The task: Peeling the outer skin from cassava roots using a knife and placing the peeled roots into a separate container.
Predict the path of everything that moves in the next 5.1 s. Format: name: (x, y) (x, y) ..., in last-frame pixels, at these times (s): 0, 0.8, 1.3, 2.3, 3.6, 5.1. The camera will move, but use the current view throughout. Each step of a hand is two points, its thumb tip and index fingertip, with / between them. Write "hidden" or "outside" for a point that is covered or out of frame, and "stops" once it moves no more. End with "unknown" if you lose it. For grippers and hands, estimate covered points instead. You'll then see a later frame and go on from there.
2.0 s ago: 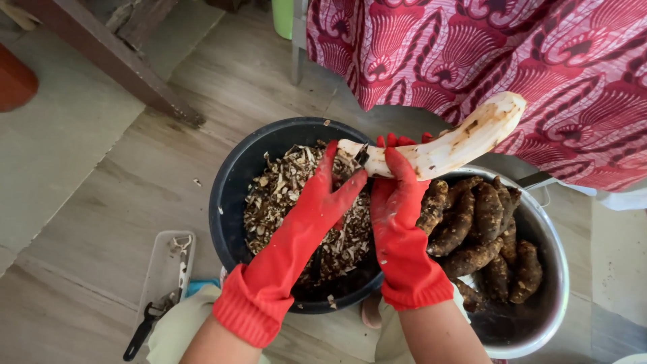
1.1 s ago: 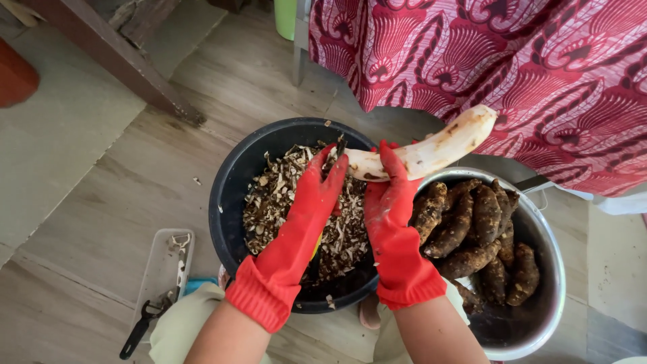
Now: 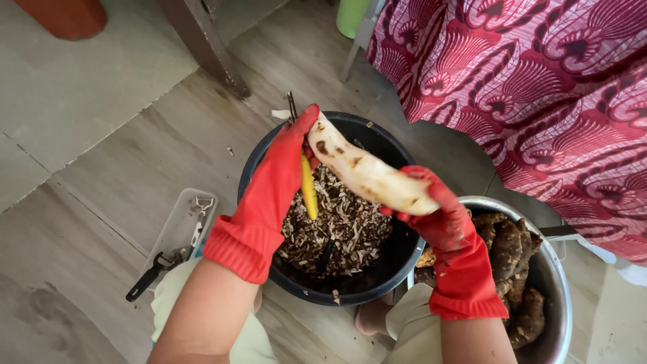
peeled white cassava root: (366, 174) (380, 151) (378, 156) (370, 170) (393, 179) (406, 179)
yellow-handled knife: (303, 162) (361, 173) (358, 161) hidden (374, 165) (375, 204)
left hand: (318, 109)/(310, 133) (370, 179)/(359, 156) (370, 166)/(363, 145) (362, 151)/(354, 139) (387, 172)/(379, 149) (385, 214)/(386, 169)
right hand: (437, 188)/(406, 173) (351, 203)/(369, 174) (356, 208)/(373, 176) (352, 214)/(371, 178) (421, 168)/(372, 189) (445, 202)/(413, 187)

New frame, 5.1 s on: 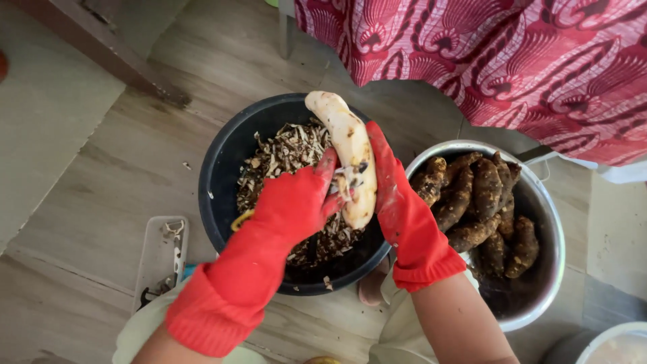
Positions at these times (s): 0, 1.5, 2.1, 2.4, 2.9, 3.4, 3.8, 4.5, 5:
peeled white cassava root: (353, 154) (382, 139) (376, 148) (374, 150) (430, 137) outside (443, 349) (491, 359) hidden
yellow-handled knife: (329, 189) (342, 200) (337, 171) (354, 193) (290, 215) (272, 219) (270, 239) (291, 222) (294, 199)
left hand: (340, 197)/(331, 148) (353, 212)/(355, 152) (350, 169)/(345, 162) (370, 194)/(348, 141) (317, 179)/(294, 153) (299, 197)/(290, 205) (309, 210)/(299, 204) (312, 196)/(306, 200) (301, 202)/(292, 191)
right hand: (395, 168)/(364, 160) (390, 119)/(367, 113) (401, 116)/(367, 122) (405, 131)/(371, 127) (417, 129)/(409, 133) (487, 355)/outside (425, 357)/(445, 346) (431, 336)/(436, 323) (439, 208)/(456, 216)

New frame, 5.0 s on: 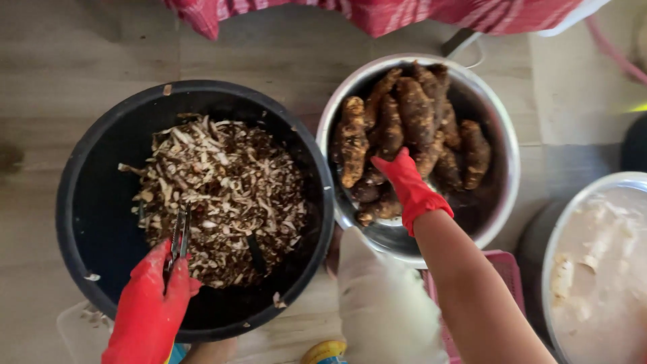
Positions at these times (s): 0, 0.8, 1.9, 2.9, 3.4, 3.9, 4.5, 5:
yellow-handled knife: (175, 258) (203, 277) outside (33, 328) (79, 291) (131, 274) (166, 260) (186, 250)
brown cassava root: (416, 113) (366, 152) (187, 273) (199, 216) (225, 168) (201, 198) (229, 190) (224, 185)
left hand: (181, 262)/(173, 243) (192, 263)/(188, 215) outside (47, 345)/outside (44, 332)/(9, 261) (200, 301)/(60, 219) (210, 273)/(116, 214) (202, 256)/(151, 212)
right hand: (372, 157)/(396, 154) (348, 182)/(347, 157) (202, 298)/(173, 228) (197, 254)/(196, 172) (210, 164)/(206, 158) (190, 185)/(178, 188) (213, 175)/(217, 175) (216, 181)/(220, 178)

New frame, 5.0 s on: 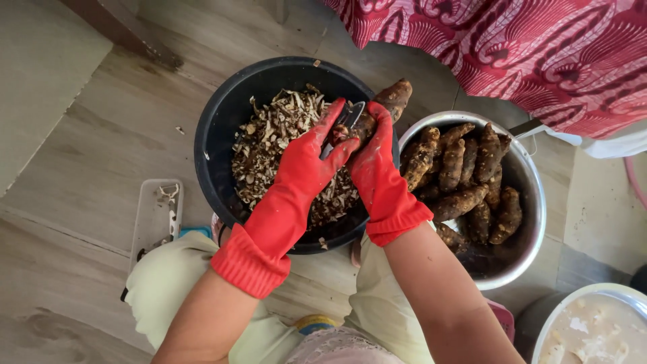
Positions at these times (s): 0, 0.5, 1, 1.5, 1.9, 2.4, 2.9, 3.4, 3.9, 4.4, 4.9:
yellow-handled knife: (337, 136) (276, 130) (262, 198) stops
brown cassava root: (373, 112) (359, 112) (352, 129) (329, 181) (318, 187) (318, 185) (320, 186) (322, 185) (320, 188) (315, 186) (315, 184)
black-handled peeler: (301, 206) (301, 206) (304, 203) (289, 189) (307, 213) (313, 176) (317, 155) (318, 148) (313, 150) (314, 170) (315, 173)
left hand: (355, 138)/(340, 98) (282, 134)/(272, 118) (310, 209)/(294, 207) (297, 201)/(286, 202) (307, 221)/(303, 213) (313, 182)/(308, 185) (318, 163)/(317, 170) (321, 160)/(314, 163) (310, 160)/(304, 160) (315, 179)/(311, 182) (317, 180)/(314, 183)
right hand: (369, 108)/(362, 113) (363, 96)/(350, 114) (348, 129)/(350, 139) (329, 190)/(325, 195) (327, 188)/(316, 204) (326, 188)/(312, 199) (329, 185)/(316, 195) (333, 187)/(319, 198) (328, 190)/(319, 198) (300, 203)/(323, 205) (300, 200)/(323, 199)

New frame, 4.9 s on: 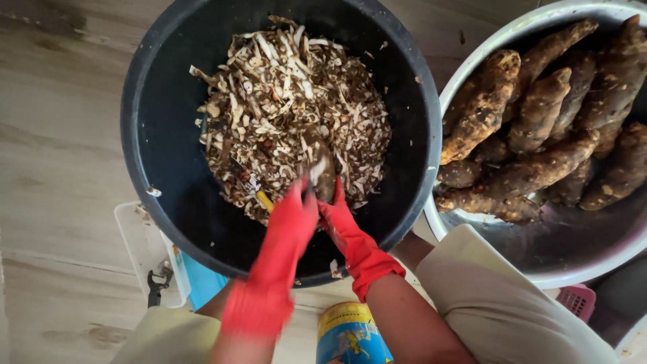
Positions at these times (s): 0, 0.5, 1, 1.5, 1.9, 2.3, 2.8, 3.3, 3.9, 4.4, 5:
brown cassava root: (319, 167) (320, 172) (320, 169) (325, 169) (328, 177) stops
black-handled peeler: (308, 184) (312, 196) (318, 204) (292, 161) (311, 177) (315, 193) (306, 167) (304, 155) (303, 156) (306, 153) (311, 160)
left hand: (314, 190)/(313, 185) (313, 203)/(310, 191) (320, 208)/(317, 197) (293, 172)/(288, 165) (316, 186)/(312, 178) (316, 201)/(314, 189) (305, 171)/(305, 167) (299, 160)/(299, 156) (303, 163)/(301, 155) (304, 159)/(305, 154) (316, 170)/(314, 161)
right hand: (301, 200)/(335, 179) (305, 198)/(336, 174) (308, 173)/(330, 168) (310, 189)/(338, 176) (305, 202)/(339, 184) (306, 201)/(339, 183) (304, 202)/(340, 185) (305, 201)/(339, 185) (305, 204)/(334, 183) (305, 206)/(332, 183) (311, 207)/(335, 186)

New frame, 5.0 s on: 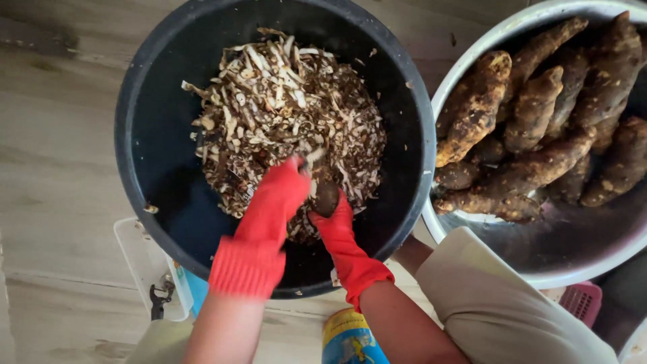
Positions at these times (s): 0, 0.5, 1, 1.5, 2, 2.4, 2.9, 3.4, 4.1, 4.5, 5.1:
black-handled peeler: (305, 164) (303, 192) (301, 195) (309, 205) (308, 201) (299, 159) (304, 160) (300, 184) (308, 204) (306, 194) (306, 188)
left hand: (310, 173)/(309, 164) (303, 204)/(302, 190) (301, 206)/(299, 190) (306, 214)/(307, 199) (307, 206)/(307, 194) (297, 165)/(296, 158) (304, 166)/(299, 160) (299, 195)/(299, 186) (306, 207)/(306, 195) (307, 193)/(304, 183) (304, 192)/(301, 183)

